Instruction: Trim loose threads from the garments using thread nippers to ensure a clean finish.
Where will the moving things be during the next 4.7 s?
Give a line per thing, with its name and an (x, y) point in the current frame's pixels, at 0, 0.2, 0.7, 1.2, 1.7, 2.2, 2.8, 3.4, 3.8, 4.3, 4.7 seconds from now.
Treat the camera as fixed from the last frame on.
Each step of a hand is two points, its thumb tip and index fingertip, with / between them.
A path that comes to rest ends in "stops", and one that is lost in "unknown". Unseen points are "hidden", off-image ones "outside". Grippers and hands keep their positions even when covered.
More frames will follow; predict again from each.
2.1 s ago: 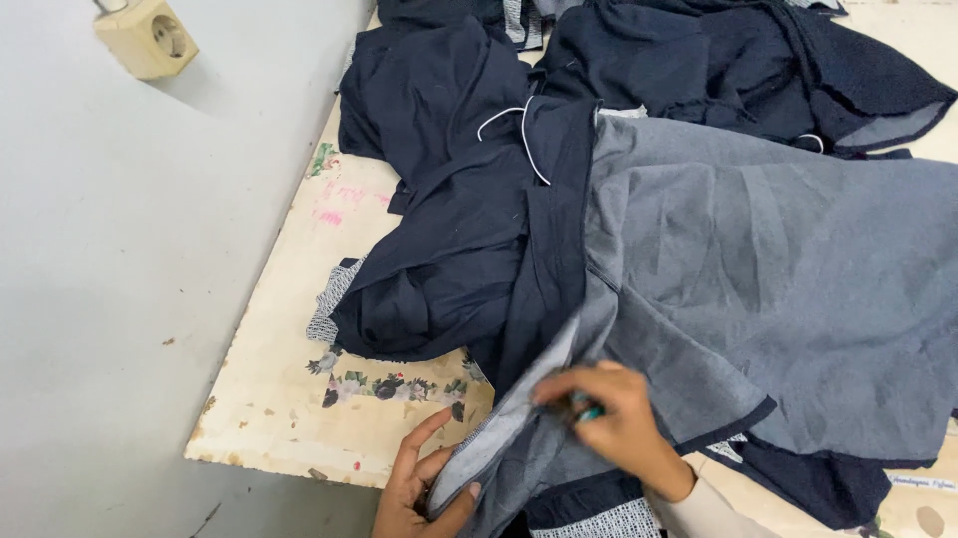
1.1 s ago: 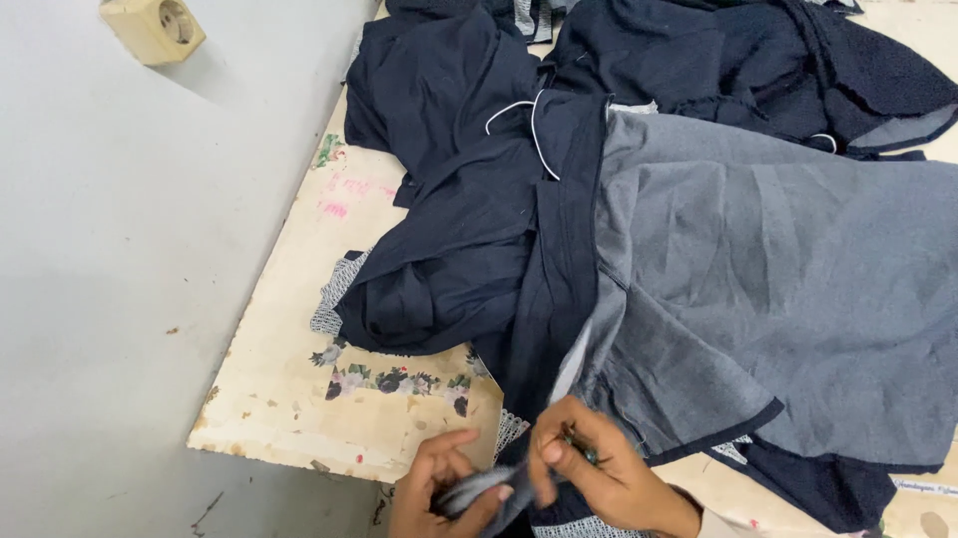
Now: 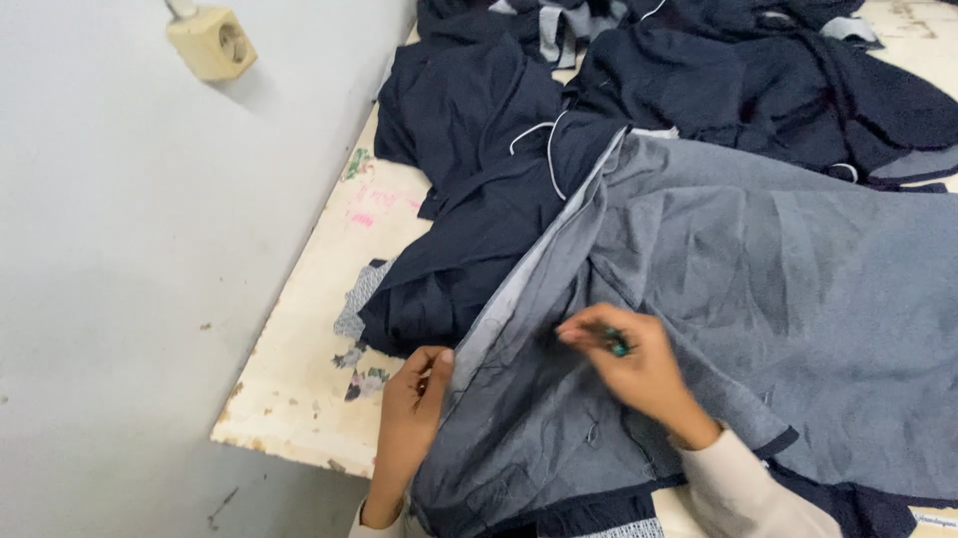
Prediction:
navy shirt with grey inside: (711, 306) (717, 305) (733, 301) (745, 302) (738, 300) (737, 304) (742, 309) (762, 314) (780, 312) (761, 310) (770, 317)
teal thread nippers: (611, 341) (571, 405) (588, 426) (735, 343) (689, 349) (647, 376) (631, 386) (654, 365) (729, 283) (853, 183) (583, 384)
left hand: (449, 356)/(463, 369) (489, 372)/(499, 381) (511, 386)/(518, 389) (495, 420)/(507, 424) (477, 430)/(492, 444) (487, 446)/(497, 460) (458, 451)/(466, 461) (586, 399)/(582, 375) (568, 432)/(636, 402) (501, 416)/(492, 384) (542, 421)/(526, 368)
right hand: (577, 347)/(558, 341) (549, 412)/(527, 379) (590, 418)/(558, 416) (696, 323)/(696, 325) (637, 346)/(636, 352) (605, 369)/(609, 370) (623, 374)/(593, 377) (627, 349)/(608, 359) (710, 271)/(694, 274) (848, 177)/(829, 158) (564, 376)/(547, 374)

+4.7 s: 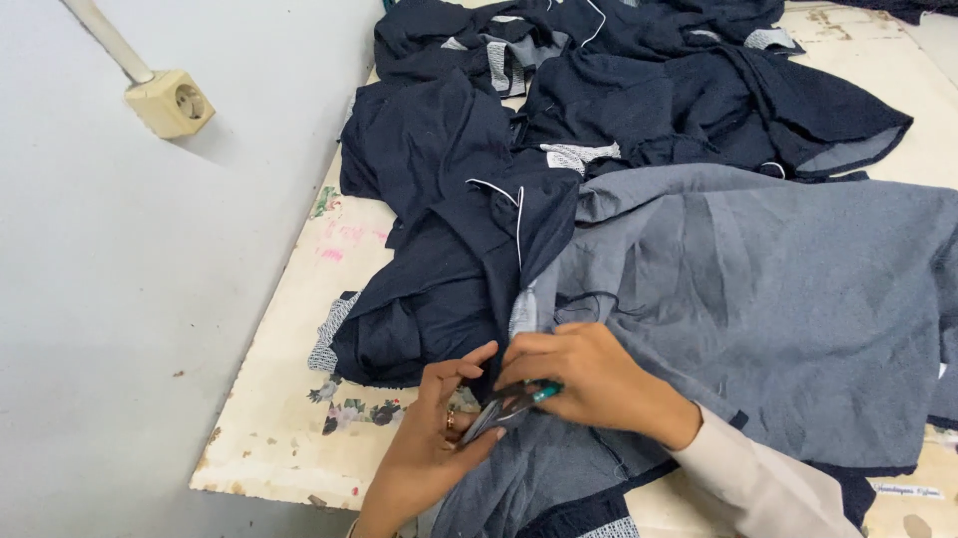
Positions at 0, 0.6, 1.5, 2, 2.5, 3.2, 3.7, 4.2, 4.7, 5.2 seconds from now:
navy shirt with grey inside: (689, 314) (689, 316) (682, 313) (680, 320) (682, 319) (699, 311) (726, 320) (740, 322) (718, 319) (717, 314)
teal thread nippers: (531, 393) (543, 351) (482, 378) (457, 399) (452, 414) (597, 316) (651, 315) (689, 271) (594, 256) (560, 279)
left hand: (499, 433)/(479, 384) (461, 388)/(469, 367) (396, 331)/(415, 353) (386, 340)/(408, 362) (337, 337)/(357, 359) (535, 363)/(528, 319) (543, 374)/(510, 328) (520, 391)/(523, 349) (540, 397)/(565, 376) (525, 399)/(539, 316)
right hand: (515, 387)/(497, 387) (531, 355)/(506, 336) (473, 391)/(496, 359) (449, 418)/(473, 393) (450, 427)/(466, 407) (585, 326)/(585, 316) (617, 303)/(619, 314) (646, 258)/(651, 278) (590, 265)/(573, 250) (543, 285)/(548, 245)

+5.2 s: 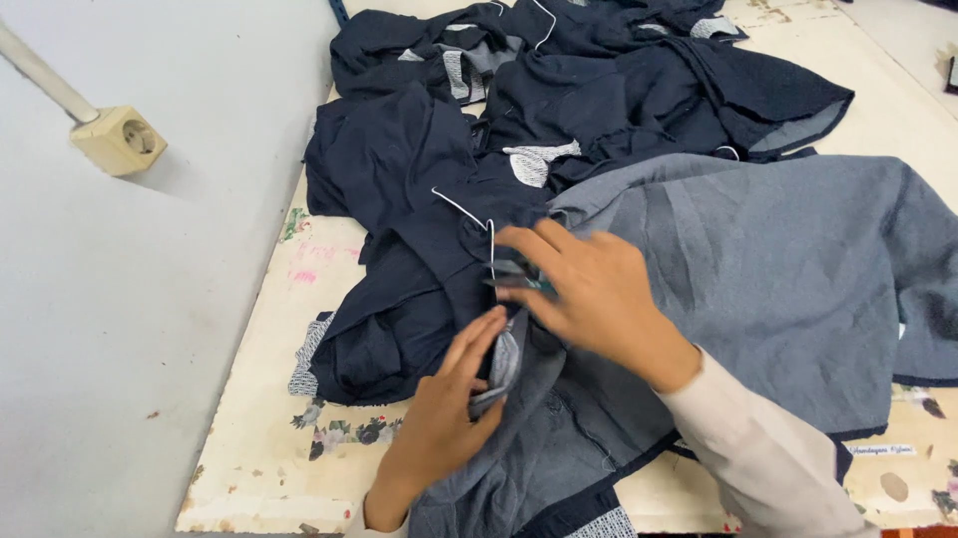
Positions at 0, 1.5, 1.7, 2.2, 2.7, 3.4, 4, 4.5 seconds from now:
navy shirt with grey inside: (674, 299) (647, 304) (646, 303) (638, 295) (653, 295) (682, 293) (676, 295) (671, 289)
teal thread nippers: (522, 279) (486, 382) (466, 381) (532, 353) (536, 357) (583, 324) (520, 291) (531, 312)
long loose dark thread: hidden hidden hidden (101, 415) (262, 368) stops
left hand: (501, 401)/(506, 317) (432, 370)/(428, 318) (425, 369)/(420, 315) (136, 415)/(66, 411) (480, 414)/(454, 388) (512, 343)/(506, 350) (440, 306)/(450, 329) (432, 307)/(443, 334)
right hand: (506, 286)/(507, 247) (476, 394)/(499, 367) (463, 389)/(486, 376) (514, 360)/(541, 336) (514, 372)/(537, 332) (557, 328)/(556, 311) (502, 296)/(492, 268) (505, 317)/(519, 289)

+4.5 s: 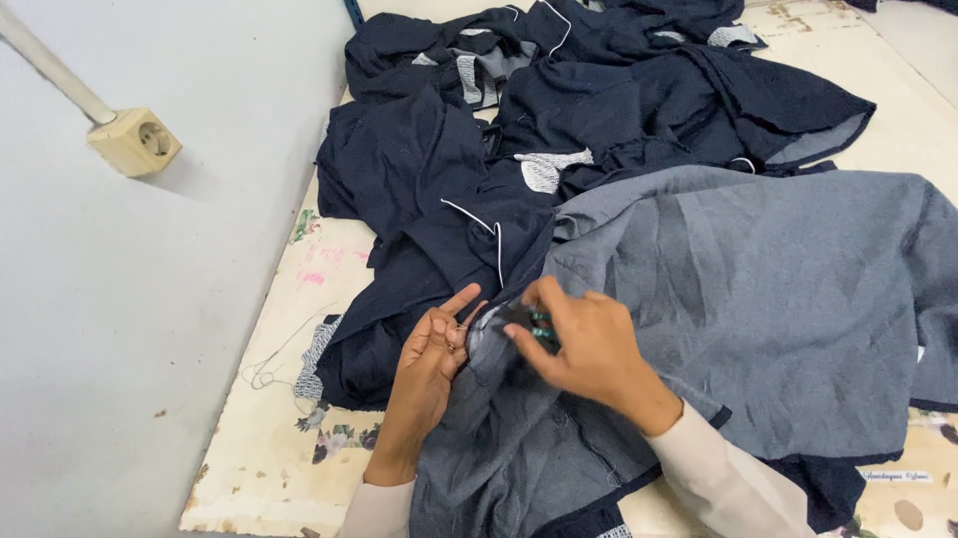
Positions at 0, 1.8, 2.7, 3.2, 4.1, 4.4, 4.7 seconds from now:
navy shirt with grey inside: (681, 306) (676, 313) (680, 317) (719, 318) (701, 314) (698, 315) (669, 316)
teal thread nippers: (537, 326) (524, 387) (597, 369) (658, 354) (586, 378) (586, 379) (584, 407)
left hand: (438, 317)/(448, 344) (403, 469)/(384, 416) (535, 365)/(503, 361) (564, 395)/(528, 394) (555, 396)/(522, 391) (537, 387)/(508, 381) (440, 339)/(418, 336)
right hand: (512, 330)/(526, 302) (514, 400)/(501, 381) unknown

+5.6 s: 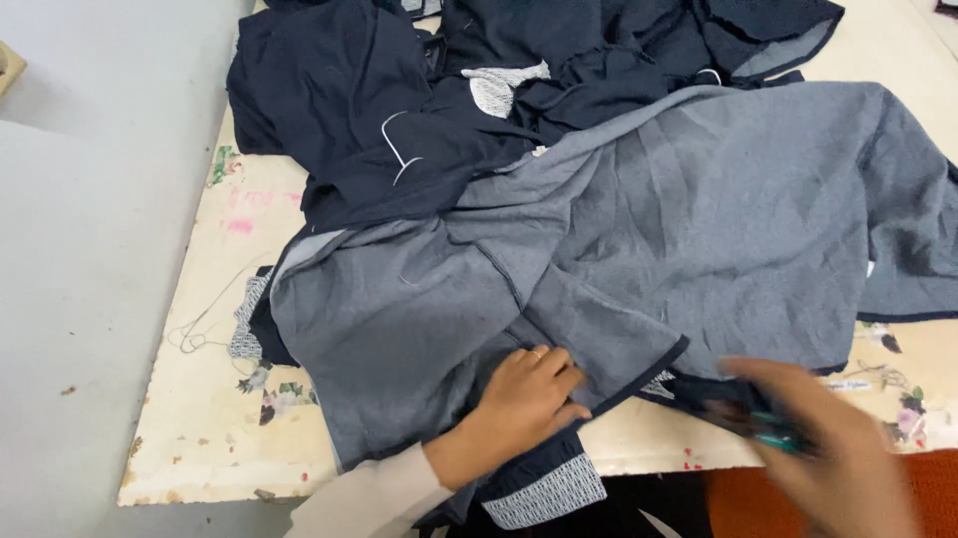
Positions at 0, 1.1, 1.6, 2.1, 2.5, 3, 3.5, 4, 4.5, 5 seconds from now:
navy shirt with grey inside: (621, 247) (614, 270) (624, 270) (666, 241) (690, 220) (696, 212) (694, 216) (683, 216) (677, 212) (662, 220)
teal thread nippers: (768, 427) (659, 347) (811, 311) (797, 285) (646, 285) (665, 295) (573, 240) (671, 287) (670, 295) (575, 394)
left hand: (589, 415)/(575, 381) (478, 451)/(464, 427) (430, 397)/(398, 395) (412, 192)/(403, 167) (569, 335)/(542, 270) (437, 212)/(439, 211) (448, 191)/(452, 186) (557, 195)/(556, 201) (300, 395)/(321, 364) (524, 428)/(517, 407)
right hand: (741, 431)/(727, 372) (653, 353)/(645, 334) (784, 300)/(798, 295) (797, 303)/(808, 275) (635, 296)/(643, 255) (646, 295)/(646, 264) (545, 242)/(555, 218) (643, 284)/(654, 274) (636, 301)/(652, 282) (565, 385)/(554, 374)

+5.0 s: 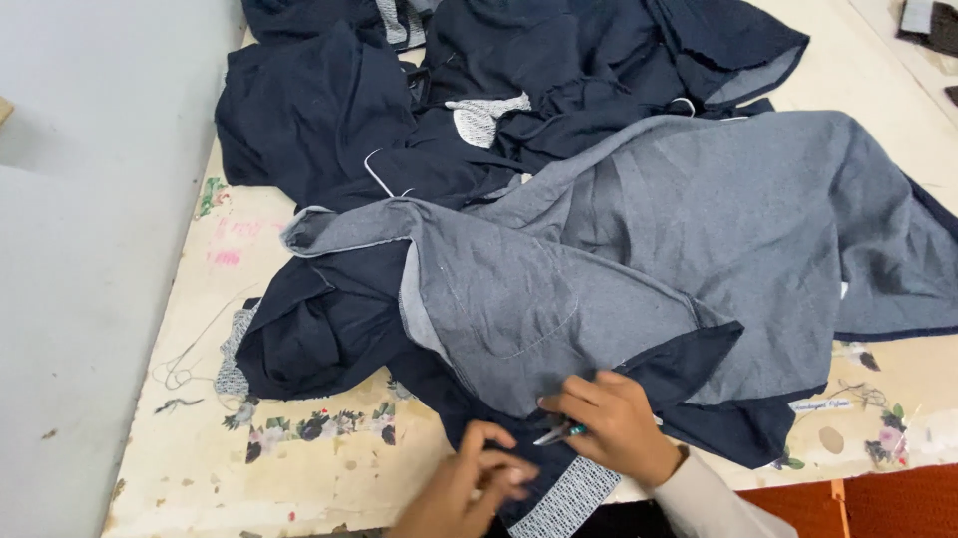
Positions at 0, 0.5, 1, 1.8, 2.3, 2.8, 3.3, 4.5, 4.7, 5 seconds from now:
navy shirt with grey inside: (644, 254) (652, 260) (650, 266) (643, 261) (638, 271) (644, 273) (639, 277) (639, 273) stops
teal thread nippers: (566, 429) (576, 474) (611, 404) (662, 461) (658, 457) (655, 468) (629, 466) (658, 470) (688, 485) (661, 501)
left hand: (515, 467)/(508, 443) (480, 431)/(468, 396) (527, 452)/(443, 387) (547, 428)/(521, 376) (498, 427)/(458, 383) (534, 460)/(495, 395) (559, 467)/(505, 382) (539, 478)/(489, 393) (524, 447)/(493, 396) (573, 466)/(523, 393)
right hand: (555, 419)/(543, 408) (545, 456)/(546, 447) (606, 394)/(597, 382) (616, 443)/(607, 446) (691, 433)/(636, 412) (597, 468)/(594, 426) (594, 504)/(600, 442) (640, 445)/(608, 438) (682, 459)/(640, 440) (679, 477)/(643, 453)

